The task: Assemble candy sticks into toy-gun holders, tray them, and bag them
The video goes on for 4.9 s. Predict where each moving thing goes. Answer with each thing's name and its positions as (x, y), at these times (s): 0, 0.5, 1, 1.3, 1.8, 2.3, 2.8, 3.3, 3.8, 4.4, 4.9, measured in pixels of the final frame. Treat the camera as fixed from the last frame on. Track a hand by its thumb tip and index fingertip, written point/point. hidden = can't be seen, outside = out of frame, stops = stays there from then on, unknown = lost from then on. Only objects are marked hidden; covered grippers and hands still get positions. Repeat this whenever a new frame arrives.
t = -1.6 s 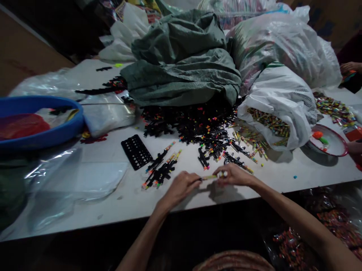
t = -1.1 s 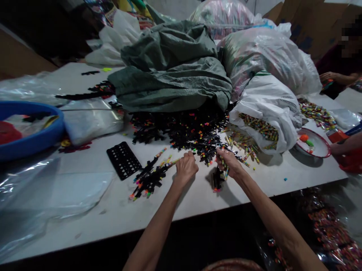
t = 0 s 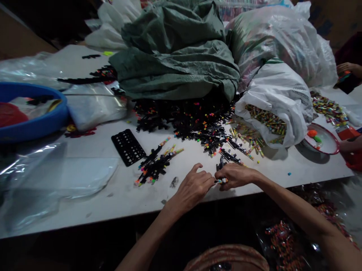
black toy-gun holder: (208, 184) (179, 165) hidden hidden hidden hidden hidden hidden hidden hidden hidden
black toy-gun holder: (221, 165) (221, 165) (219, 159) (218, 171) (215, 177) (215, 181) (214, 184) (193, 170) hidden hidden hidden
black toy-gun holder: hidden hidden hidden hidden hidden hidden hidden hidden (227, 158) (218, 170) (218, 168)
handful of striped candy sticks: (222, 181) (234, 154) (231, 157) (227, 165) (225, 174) (224, 178) (222, 180) hidden hidden hidden hidden
handful of striped candy sticks: hidden hidden hidden hidden hidden hidden hidden hidden (254, 142) (229, 151) (227, 157)
left hand: (212, 182)/(212, 185) (194, 168)/(196, 161) (217, 165)/(218, 159) (215, 174)/(222, 171) (215, 178)/(220, 179) (218, 183)/(220, 186) (217, 186)/(217, 192) (198, 172)/(199, 170) (239, 164)/(240, 165) (222, 171)/(220, 169) (224, 170)/(221, 175)
right hand: (222, 190)/(218, 185) (224, 160)/(228, 162) (228, 161)/(226, 161) (222, 172)/(226, 168) (222, 180)/(227, 180) (225, 180)/(227, 181) (224, 180)/(226, 182) (227, 162)/(230, 163) (253, 139)/(252, 148) (233, 139)/(226, 147) (223, 157)/(224, 154)

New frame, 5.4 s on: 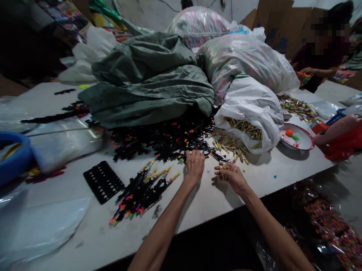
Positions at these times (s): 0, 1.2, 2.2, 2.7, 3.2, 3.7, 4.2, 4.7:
black toy-gun holder: (196, 154) (195, 196) hidden hidden hidden hidden hidden hidden
black toy-gun holder: hidden hidden (194, 158) (201, 187) (196, 203) (160, 194) hidden hidden
black toy-gun holder: hidden hidden hidden (189, 167) (189, 167) (189, 167) (182, 164) (199, 185)
handful of striped candy sticks: (224, 172) (210, 188) (220, 170) (212, 182) (207, 199) (212, 175) (216, 178) (211, 178)
left hand: (202, 159)/(207, 156) (197, 196)/(199, 197) (200, 160)/(201, 162) (204, 189)/(206, 187) (201, 203)/(202, 207) (172, 183)/(170, 181) (190, 166)/(186, 159) (205, 184)/(205, 186)
right hand: (220, 170)/(221, 165) (209, 193)/(208, 193) (216, 168)/(217, 168) (211, 188)/(210, 185) (211, 200)/(209, 203) (209, 175)/(210, 179) (212, 178)/(216, 180) (210, 179)/(207, 177)

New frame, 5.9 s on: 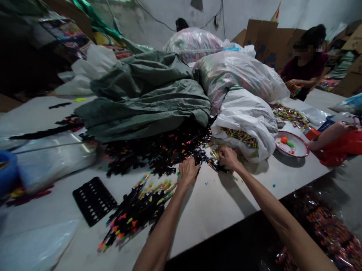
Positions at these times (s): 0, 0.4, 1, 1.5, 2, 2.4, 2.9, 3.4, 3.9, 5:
black toy-gun holder: (196, 163) (194, 177) (203, 199) (202, 201) (200, 202) (186, 209) (164, 213) hidden hidden hidden
black toy-gun holder: hidden hidden hidden hidden hidden hidden (166, 168) (191, 198) (198, 209) (198, 216)
handful of striped candy sticks: (222, 157) (215, 153) (215, 177) (215, 186) (212, 189) (202, 197) (217, 183) (211, 188) (211, 202) (206, 211)
left hand: (197, 165)/(195, 162) (197, 177)/(197, 177) (207, 200)/(210, 202) (206, 201)/(209, 200) (202, 203)/(205, 203) (189, 210)/(190, 210) (174, 173)/(177, 166) (199, 195)/(200, 188) (204, 206)/(203, 211) (202, 221)/(204, 229)
right hand: (220, 155)/(220, 156) (214, 153)/(213, 152) (209, 180)/(210, 175) (210, 182)/(212, 180) (208, 187)/(211, 188) (201, 196)/(201, 196) (213, 186)/(212, 182) (206, 189)/(207, 186) (206, 207)/(208, 203) (207, 215)/(205, 212)

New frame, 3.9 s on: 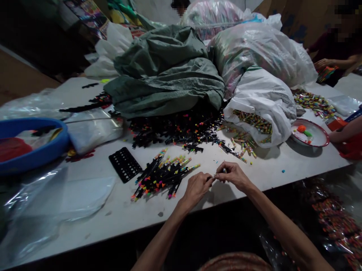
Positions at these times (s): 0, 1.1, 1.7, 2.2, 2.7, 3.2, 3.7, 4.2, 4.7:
black toy-gun holder: (208, 180) (207, 185) (205, 192) (200, 192) (201, 192) (176, 179) hidden hidden hidden
black toy-gun holder: (193, 148) (193, 148) (193, 148) (193, 148) (193, 148) (193, 148) (199, 148) (214, 167) (211, 173)
handful of striped candy sticks: (221, 174) (216, 180) (211, 186) (208, 188) (209, 189) (219, 164) (225, 160) (221, 160) (221, 169)
left hand: (214, 178)/(212, 183) (211, 189)/(212, 196) (208, 197)/(205, 201) (207, 194)/(206, 201) (206, 191)/(205, 199) (182, 168)/(181, 165) (202, 152)/(205, 152) (219, 169)/(221, 167) (216, 172)/(217, 176)
right hand: (215, 177)/(218, 175) (217, 183)/(215, 181) (211, 193)/(209, 194) (207, 193)/(206, 191) (208, 195)/(207, 192) (217, 170)/(211, 162) (223, 163)/(224, 163) (219, 164)/(218, 159) (221, 171)/(217, 171)

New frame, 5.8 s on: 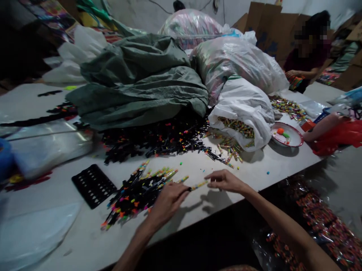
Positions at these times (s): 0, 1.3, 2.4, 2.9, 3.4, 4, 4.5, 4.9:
black toy-gun holder: hidden (198, 157) (204, 198) (152, 188) hidden hidden hidden hidden
black toy-gun holder: (215, 156) (215, 156) (215, 156) (215, 156) (155, 191) (157, 194) stops
black toy-gun holder: hidden hidden hidden hidden hidden (199, 162) (195, 182) (195, 187)
left hand: (186, 193)/(188, 195) (205, 160)/(205, 161) (210, 198)/(207, 205) (157, 188)/(158, 177) (150, 169)/(150, 158) (199, 165)/(202, 162) (199, 181)/(203, 180) (201, 187)/(204, 190)
right hand: (210, 183)/(205, 180) (220, 164)/(218, 160) (212, 198)/(211, 202) (231, 170)/(228, 169) (176, 186)/(173, 181) (211, 156)/(210, 156) (202, 176)/(200, 176) (201, 187)/(199, 188)

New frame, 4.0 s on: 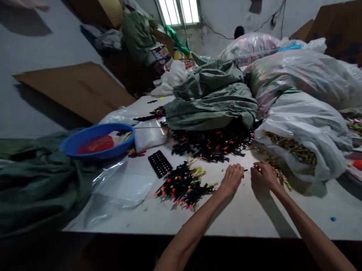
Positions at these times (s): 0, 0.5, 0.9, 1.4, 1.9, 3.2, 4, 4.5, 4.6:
black toy-gun holder: (240, 171) (236, 190) (236, 196) (208, 186) hidden hidden hidden hidden hidden
black toy-gun holder: hidden hidden hidden hidden (228, 157) (243, 198) (210, 190) (207, 191) hidden
black toy-gun holder: hidden hidden hidden hidden hidden hidden hidden (217, 156) (226, 168)
handful of striped candy sticks: hidden hidden hidden (275, 164) (273, 164) (256, 196) (250, 187) (253, 186) (248, 182)
left hand: (240, 174)/(243, 172) (241, 191)/(245, 191) (242, 198)/(244, 202) (212, 168)/(215, 163) (232, 161)/(235, 160) (246, 204)/(244, 209) (217, 192)/(217, 188) (225, 163)/(225, 162) (228, 170)/(229, 172)
right hand: (254, 168)/(252, 168) (247, 188)/(243, 187) (245, 198)/(241, 198) (279, 170)/(280, 167) (273, 168)/(273, 164) (254, 202)/(250, 200) (248, 189)/(247, 194) (248, 184)/(251, 186) (251, 179)/(251, 178)

